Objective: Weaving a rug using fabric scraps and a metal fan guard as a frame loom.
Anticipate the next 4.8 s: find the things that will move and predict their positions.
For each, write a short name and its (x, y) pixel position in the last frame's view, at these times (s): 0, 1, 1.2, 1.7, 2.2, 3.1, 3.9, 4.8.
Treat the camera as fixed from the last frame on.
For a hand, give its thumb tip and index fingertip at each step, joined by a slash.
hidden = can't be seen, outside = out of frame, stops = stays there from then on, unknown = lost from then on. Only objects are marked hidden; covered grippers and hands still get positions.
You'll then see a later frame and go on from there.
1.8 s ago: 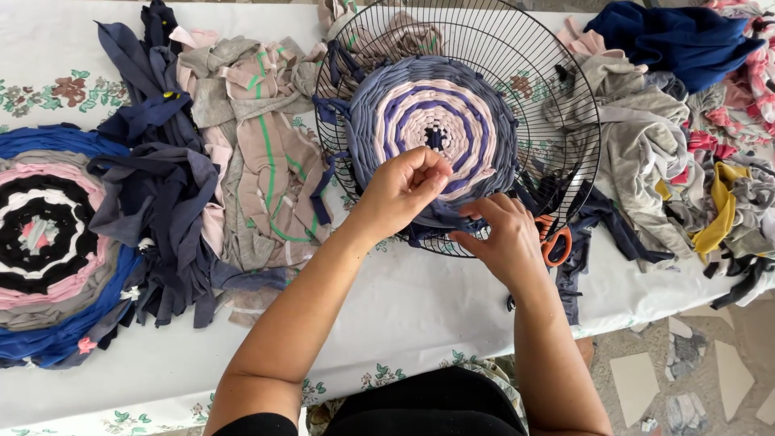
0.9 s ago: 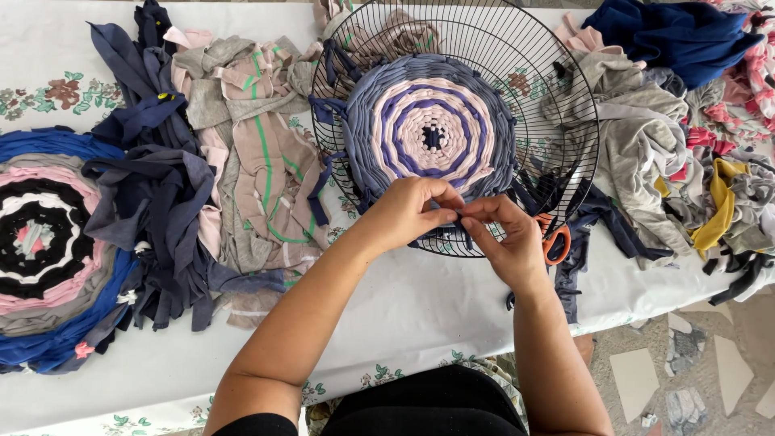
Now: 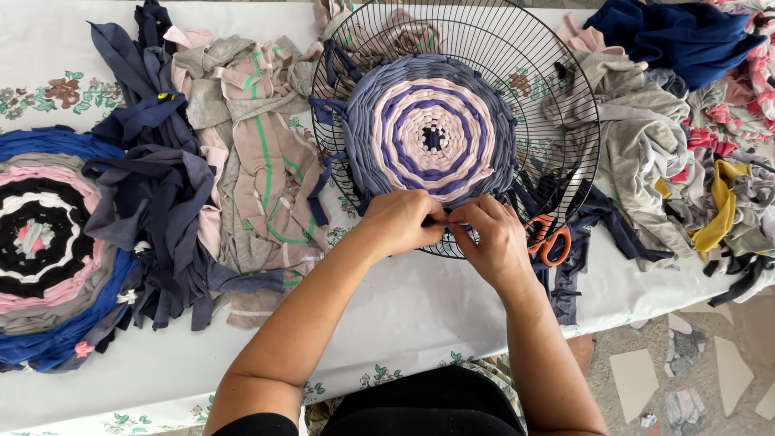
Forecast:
narrow navy fabric strip: (446, 223) (462, 243) (458, 262) (460, 222) (466, 224) (436, 221) (433, 218) (442, 212)
left hand: (437, 227)/(439, 222) (432, 241)/(419, 212) (409, 221)/(410, 210) (464, 231)/(450, 219) (432, 218)/(430, 216) (429, 208)/(427, 206) (426, 214)/(431, 208) (431, 200)/(428, 194)
right hand: (454, 227)/(458, 219) (476, 259)/(479, 250) (478, 287)/(478, 277) (457, 241)/(465, 219) (495, 206)/(493, 200) (441, 224)/(452, 227) (438, 225)/(442, 218) (446, 223)/(461, 204)

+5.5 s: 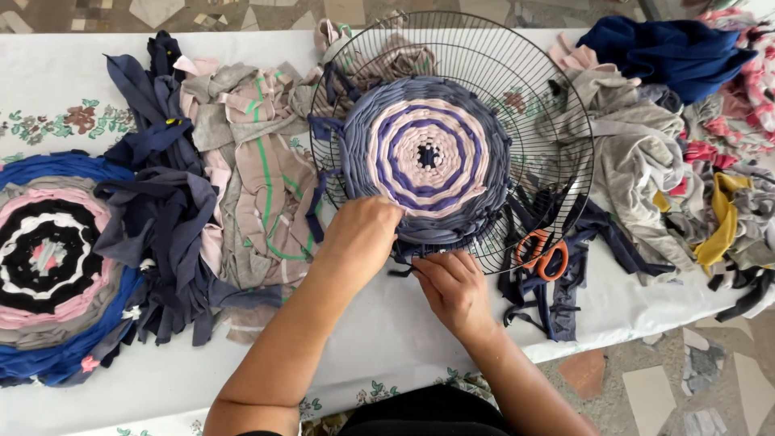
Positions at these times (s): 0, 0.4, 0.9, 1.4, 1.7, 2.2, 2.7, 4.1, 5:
narrow navy fabric strip: (406, 263) (425, 270) (413, 222) (415, 225) (408, 228) (422, 223) (415, 247) (402, 218) (413, 225)
left hand: (393, 230)/(389, 226) (419, 241)/(421, 235) (417, 238)/(412, 215) (408, 225)/(402, 221) (399, 232)/(394, 227) (370, 243)/(373, 246) (412, 258)/(406, 253) (411, 210)/(410, 214) (394, 230)/(398, 226)
right hand: (416, 274)/(416, 260) (436, 266)/(424, 255) (416, 211)/(407, 203) (414, 228)/(424, 216) (422, 240)/(421, 228) (469, 197)/(472, 202) (435, 196)/(437, 213) (397, 255)/(415, 253) (423, 221)/(418, 225)

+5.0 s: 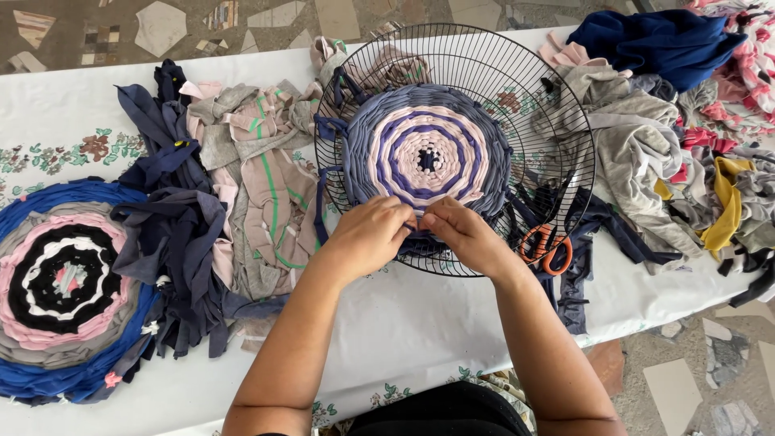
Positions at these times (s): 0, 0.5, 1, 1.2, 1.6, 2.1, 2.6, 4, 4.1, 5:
narrow navy fabric strip: (418, 224) (424, 235) (445, 209) (438, 203) (426, 220) (412, 234) (426, 233) (421, 236) (421, 236) (452, 245)
left hand: (399, 230)/(403, 225) (395, 224)/(399, 222) (387, 245)/(382, 246) (426, 220)/(408, 210) (400, 231)/(395, 227) (380, 248)/(377, 246) (417, 252)/(405, 250) (407, 246)/(390, 250) (406, 245)/(390, 250) (433, 239)/(440, 234)
right hand: (427, 219)/(422, 224) (457, 227)/(454, 242) (500, 174)/(491, 196) (475, 171)/(464, 196) (464, 181)/(455, 199) (441, 221)/(451, 217) (435, 223)/(450, 222) (441, 219)/(454, 220) (441, 218)/(455, 220) (550, 252)/(567, 256)

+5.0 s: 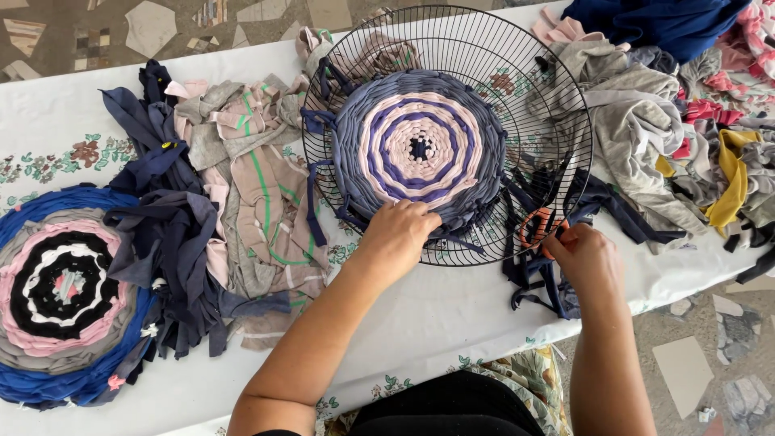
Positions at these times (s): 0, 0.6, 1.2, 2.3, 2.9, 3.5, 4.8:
orange-handled scissors: (551, 218) (570, 221) (614, 207) (455, 248) (449, 247) (450, 246) (448, 238)
narrow navy fabric strip: (446, 237) (419, 230) (383, 210) (406, 190) (411, 189) stops
left hand: (426, 232)/(433, 226) (420, 222)/(431, 209) (384, 181)/(382, 184) (408, 193)/(400, 184) (415, 193)/(401, 194) stops
right hand: (549, 239)/(566, 242) (567, 237)/(574, 239) (607, 246)/(636, 243) (461, 288)/(490, 255) (451, 279)/(479, 250) (451, 282)/(484, 246) (442, 279)/(485, 246)

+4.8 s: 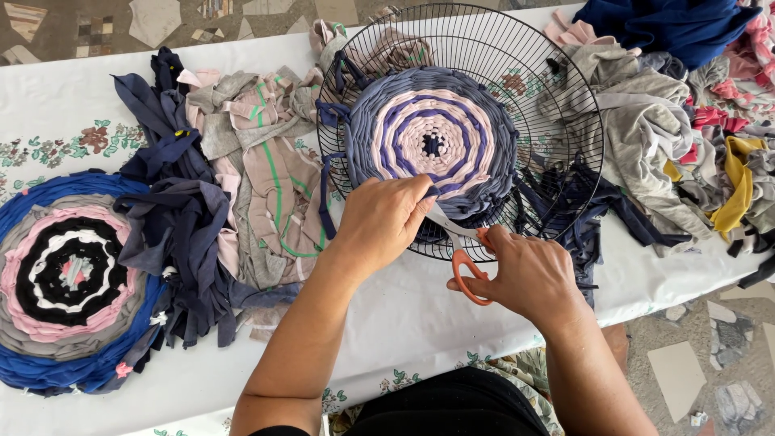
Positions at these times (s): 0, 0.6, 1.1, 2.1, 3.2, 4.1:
orange-handled scissors: (463, 240) (464, 237) (462, 238) (489, 225) (498, 255) (458, 236)
narrow navy fabric strip: (431, 193) (433, 193) (433, 195) (393, 173) (405, 174) (420, 175)
left hand: (433, 199)/(418, 199) (434, 201)/(419, 201) (437, 202)/(420, 203) (399, 179)/(385, 179) (404, 186)/(393, 188) (419, 187)/(406, 189)
right hand: (454, 280)/(497, 248) (457, 279)/(493, 240) (456, 281)/(492, 245) (488, 263)/(521, 236) (497, 306)/(530, 267) (455, 271)/(490, 243)

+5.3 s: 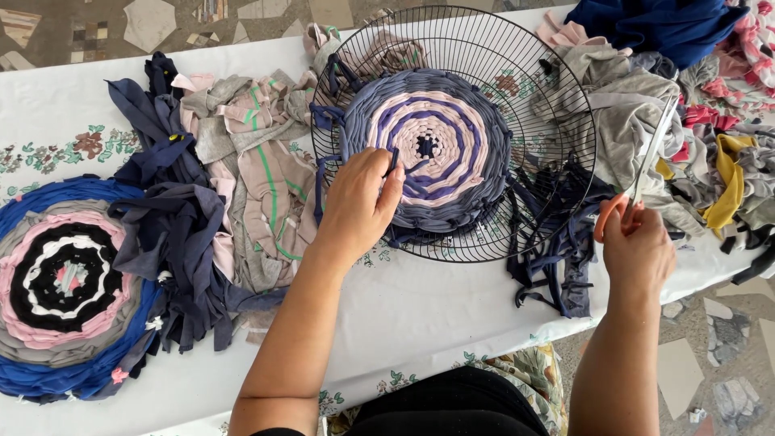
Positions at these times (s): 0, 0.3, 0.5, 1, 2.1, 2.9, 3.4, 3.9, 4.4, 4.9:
orange-handled scissors: (631, 197) (622, 207) (610, 208) (615, 207) (489, 175) (473, 179) stops
narrow navy fabric strip: (392, 162) (444, 245) (488, 327) hidden hidden hidden hidden hidden hidden hidden
narrow navy fabric strip: hidden (355, 206) (355, 206) (355, 206) (419, 250) (429, 248) (435, 252) stops
left hand: (401, 171)/(389, 170) (455, 219)/(444, 219) (495, 332)/(495, 323) (538, 297)/(544, 284) (412, 261)/(414, 252) (418, 258)/(422, 246) (418, 256)/(423, 248) (429, 244)/(435, 242) (418, 250)/(418, 253) (425, 256)/(422, 252)
right hand: (613, 208)/(629, 225) (595, 210)/(604, 226) (590, 208)/(600, 221) (589, 209)/(598, 222) (506, 196)/(519, 174) (444, 266)/(442, 242) (439, 271)/(452, 255) (439, 261)/(447, 257) stops

